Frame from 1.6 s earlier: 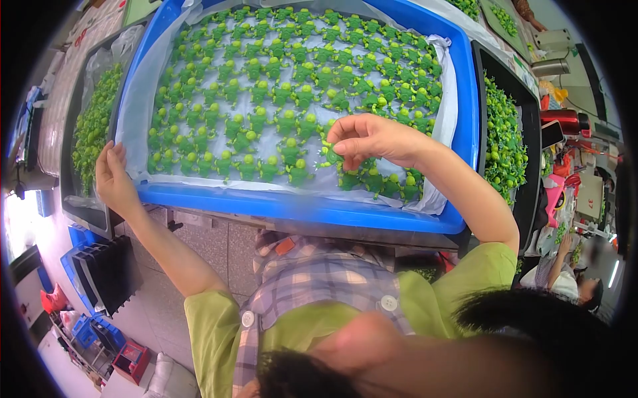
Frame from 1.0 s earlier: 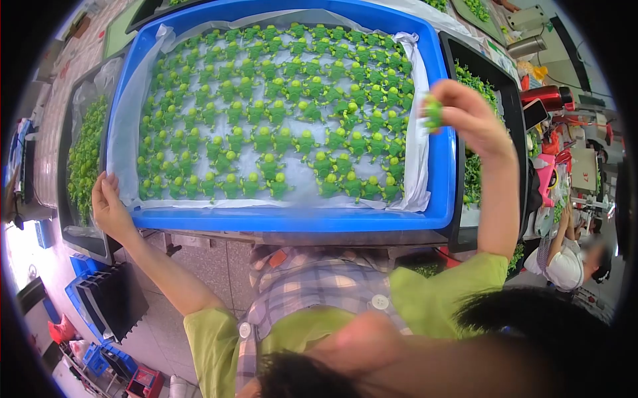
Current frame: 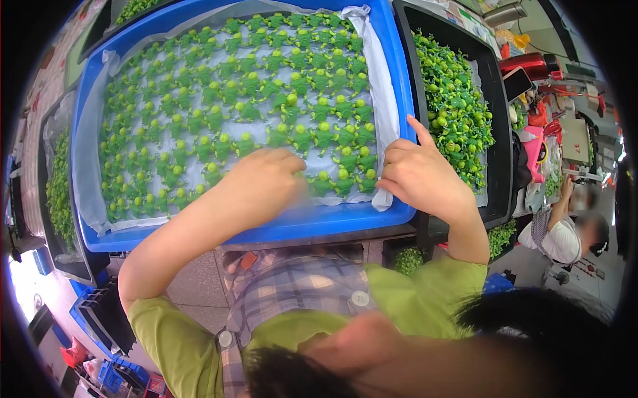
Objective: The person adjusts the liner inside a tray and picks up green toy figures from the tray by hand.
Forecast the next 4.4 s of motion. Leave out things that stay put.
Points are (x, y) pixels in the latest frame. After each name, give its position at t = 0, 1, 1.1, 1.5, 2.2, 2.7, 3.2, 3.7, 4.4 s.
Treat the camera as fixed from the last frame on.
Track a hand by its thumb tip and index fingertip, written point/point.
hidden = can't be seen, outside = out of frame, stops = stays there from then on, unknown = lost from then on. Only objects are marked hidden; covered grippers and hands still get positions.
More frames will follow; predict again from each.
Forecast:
left hand: (290, 193)/(294, 185) (309, 187)/(323, 180) (315, 188)/(335, 181) (310, 174)/(326, 172) (309, 168)/(317, 163) (309, 189)/(326, 176) (313, 185)/(324, 173) (312, 177)/(318, 174) (313, 194)/(332, 177)
right hand: (387, 184)/(395, 181) (393, 171)/(392, 175) (392, 173)/(392, 177) unknown

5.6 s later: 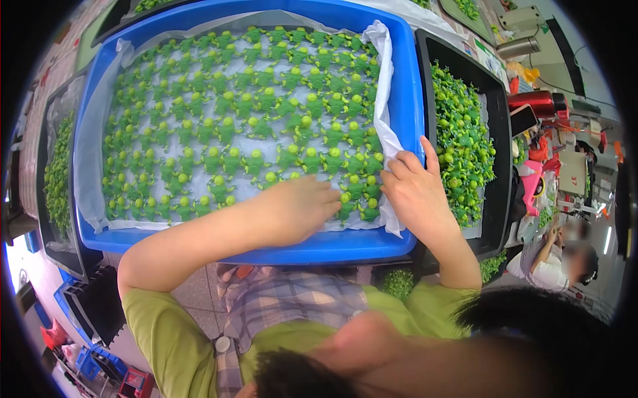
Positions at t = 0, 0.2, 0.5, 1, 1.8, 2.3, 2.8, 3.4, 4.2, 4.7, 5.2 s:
green toy figure: (303, 130) (303, 130) (303, 130) (303, 130) (303, 130) (303, 130) (303, 130) (303, 130) (290, 128) (305, 141) (318, 155)
left hand: (322, 224)/(338, 204) (292, 142)/(297, 133) (289, 137)/(310, 120) (285, 132)/(290, 111) (246, 98)/(248, 96) (259, 112)/(267, 99) (260, 115)/(262, 108) (262, 120)/(275, 105) (267, 133)/(285, 120) (295, 155)/(300, 132) (298, 163)/(309, 143)
right hand: (392, 188)/(393, 179) (393, 183)/(392, 182) (387, 184)/(389, 183) (385, 187)/(389, 183) (363, 132)/(358, 134) (349, 110)/(334, 94) (345, 112)/(331, 96) (351, 107)/(348, 84) (355, 171)/(351, 156) (339, 169)/(335, 154) (332, 178)/(329, 168)

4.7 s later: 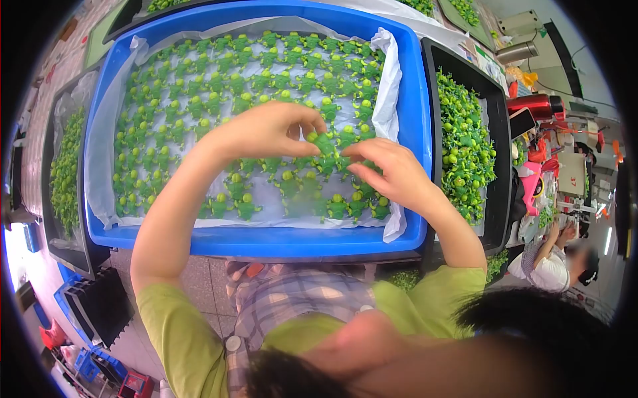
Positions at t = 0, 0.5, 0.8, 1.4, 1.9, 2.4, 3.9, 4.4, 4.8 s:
green toy figure: (319, 142) (331, 156) (333, 161) (335, 159) (337, 160) (336, 160) hidden hidden hidden
left hand: (315, 153)/(319, 133) (319, 161)/(327, 143) (326, 164)/(335, 148) (326, 164)/(341, 148) (328, 166)/(341, 149) (329, 169)/(335, 150) (323, 127)/(330, 117) (308, 115)/(306, 108) (251, 67)/(250, 58)
right hand: (355, 167)/(352, 153) (350, 175)/(346, 166) (348, 184)/(346, 172) (346, 186)/(344, 174) (346, 187)/(344, 174) (347, 185)/(343, 172) (492, 132)/(500, 124) (389, 190)/(393, 185) (396, 170)/(399, 168)

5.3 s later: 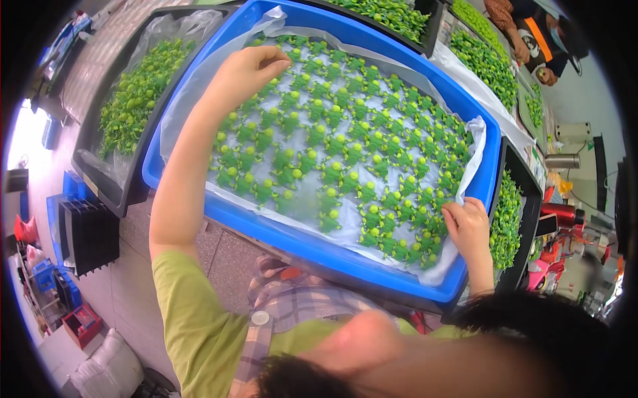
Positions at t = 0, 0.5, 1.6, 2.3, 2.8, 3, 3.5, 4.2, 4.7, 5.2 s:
green toy figure: (357, 132) (357, 132) (343, 146) (350, 143) (343, 136) (339, 124) (357, 143) stops
left hand: (286, 63)/(282, 61) (262, 43)/(262, 44) (301, 93)/(299, 91) (318, 135)/(328, 123) (334, 143)/(340, 127) (334, 129)/(339, 113) (342, 149)/(360, 128) (350, 150)/(361, 129) (355, 145)/(361, 128) (353, 158)/(364, 114)
right hand: (446, 210)/(448, 211) (362, 157)/(361, 152) (342, 157)/(343, 136) (347, 154)/(353, 134) (344, 159)/(345, 132) (347, 156)/(346, 119) (367, 144)/(365, 130) (373, 145)/(363, 133) stops

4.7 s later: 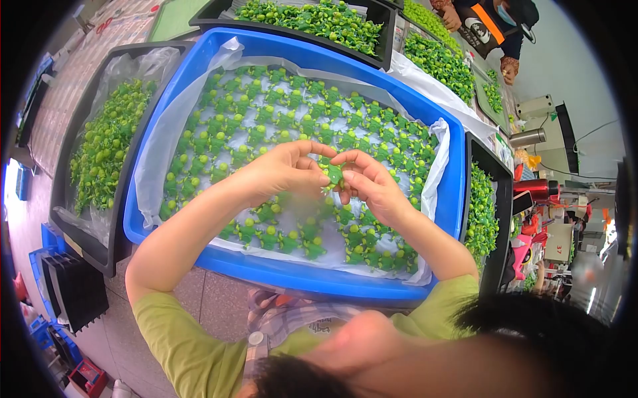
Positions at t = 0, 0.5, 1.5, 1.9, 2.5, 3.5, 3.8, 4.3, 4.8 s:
green toy figure: (334, 175) (331, 173) (258, 128) (263, 136) hidden (252, 132) (232, 119) (193, 105) hidden
green toy figure: hidden hidden (283, 197) (294, 190) (312, 186) (272, 118) (248, 101) (205, 82) hidden
left hand: (330, 178)/(332, 157) (330, 189)/(333, 144) (273, 90)/(272, 109) (280, 101)/(283, 110) (319, 153)/(310, 161) (276, 95)/(278, 97) (251, 78)/(257, 77) (199, 56)/(214, 56) (300, 187)/(286, 184)
right hand: (347, 172)/(334, 163) (345, 173)/(332, 159) (295, 203)/(278, 188) (304, 196)/(292, 178) (314, 200)/(314, 174) (311, 204)/(299, 185) (312, 205)/(297, 193) (316, 208)/(296, 198) (316, 206)/(299, 199)

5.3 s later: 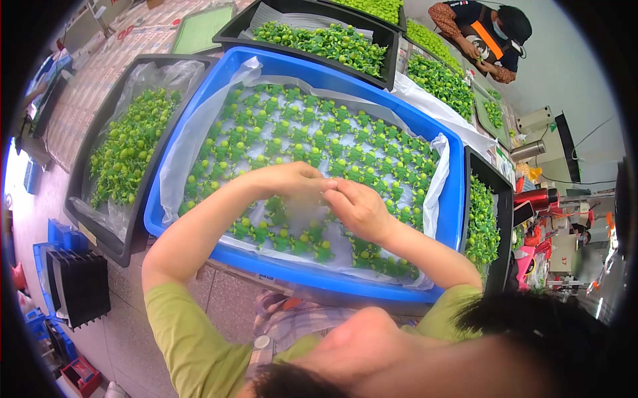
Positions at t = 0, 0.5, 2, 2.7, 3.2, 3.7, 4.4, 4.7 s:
white tray liner: (307, 177) (307, 177) (307, 177) (307, 177) (314, 174) (323, 179) (329, 185) (322, 188)
left hand: (336, 183)/(321, 198) (308, 129)/(303, 135) (401, 285)/(408, 267) (447, 307)/(450, 300) (385, 235)/(386, 225) (384, 221)/(384, 215) (444, 242)/(461, 224) (445, 243)/(460, 231)
right hand: (332, 202)/(327, 194) (418, 184)/(420, 169) (444, 177)/(449, 169) (444, 176)/(447, 168) (424, 194)/(427, 189) (456, 183)/(463, 165) (471, 140)/(472, 130) (434, 152)/(429, 147)

